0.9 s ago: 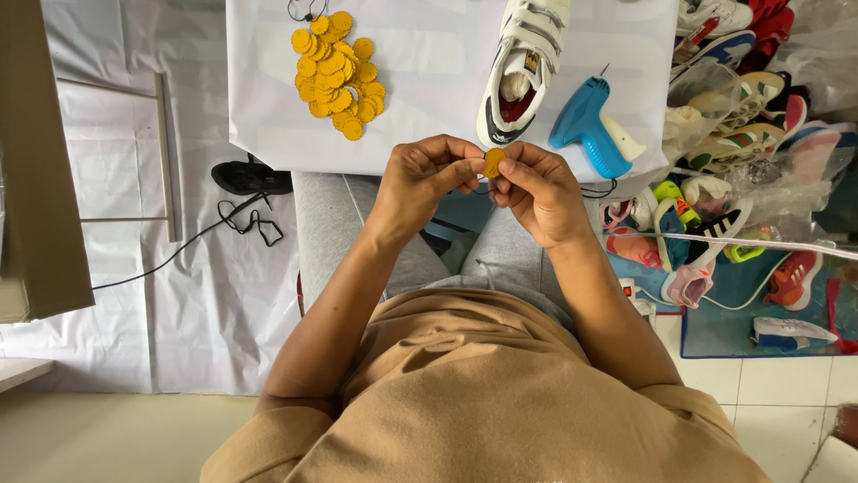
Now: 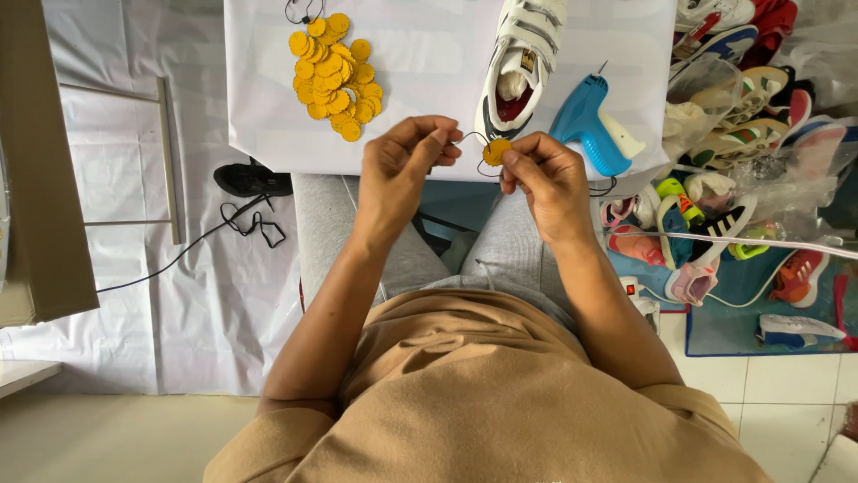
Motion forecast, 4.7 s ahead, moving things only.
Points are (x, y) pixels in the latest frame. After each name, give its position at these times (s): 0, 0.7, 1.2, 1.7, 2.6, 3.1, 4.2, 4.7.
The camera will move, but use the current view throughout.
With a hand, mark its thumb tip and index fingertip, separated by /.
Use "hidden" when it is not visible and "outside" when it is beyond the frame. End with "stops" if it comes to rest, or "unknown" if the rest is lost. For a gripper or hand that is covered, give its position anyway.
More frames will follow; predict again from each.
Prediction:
round yellow tag: (496, 152) (480, 144) hidden hidden hidden hidden hidden hidden
thin black tag string: (476, 142) (468, 144) (474, 153) (469, 171) (483, 148) (494, 118) (510, 149) (504, 148)
left hand: (441, 133)/(455, 127) (455, 148)/(450, 129) (454, 147)/(454, 123) (466, 152)/(464, 131) (470, 134)/(484, 123) (475, 114)/(501, 102) (498, 150)/(503, 152) (485, 151)/(493, 151)
right hand: (507, 156)/(505, 157) (524, 159)/(527, 123) (514, 157)/(510, 147) (463, 184)/(462, 181) (502, 149)/(493, 140) (516, 114)/(504, 93) (528, 144)/(517, 137) (515, 149)/(519, 150)

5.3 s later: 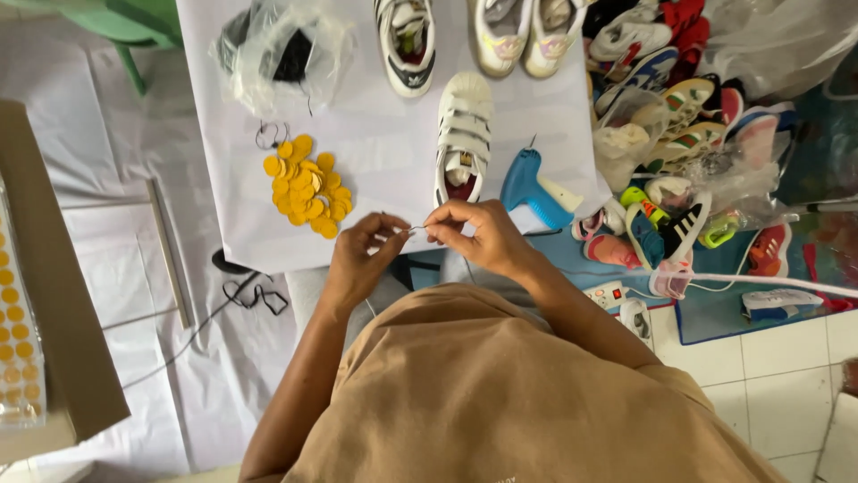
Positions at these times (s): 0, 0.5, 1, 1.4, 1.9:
thin black tag string: (416, 229) (454, 206) (467, 159) (475, 148) hidden
left hand: (405, 238)/(406, 227) (449, 209)/(454, 202) (449, 158)/(448, 158) (456, 160)/(453, 161) (457, 151)/(452, 160)
right hand: (429, 228)/(426, 229) (460, 207)/(458, 204) (486, 156)/(482, 155) (484, 143)/(483, 141) (476, 136)/(468, 139)

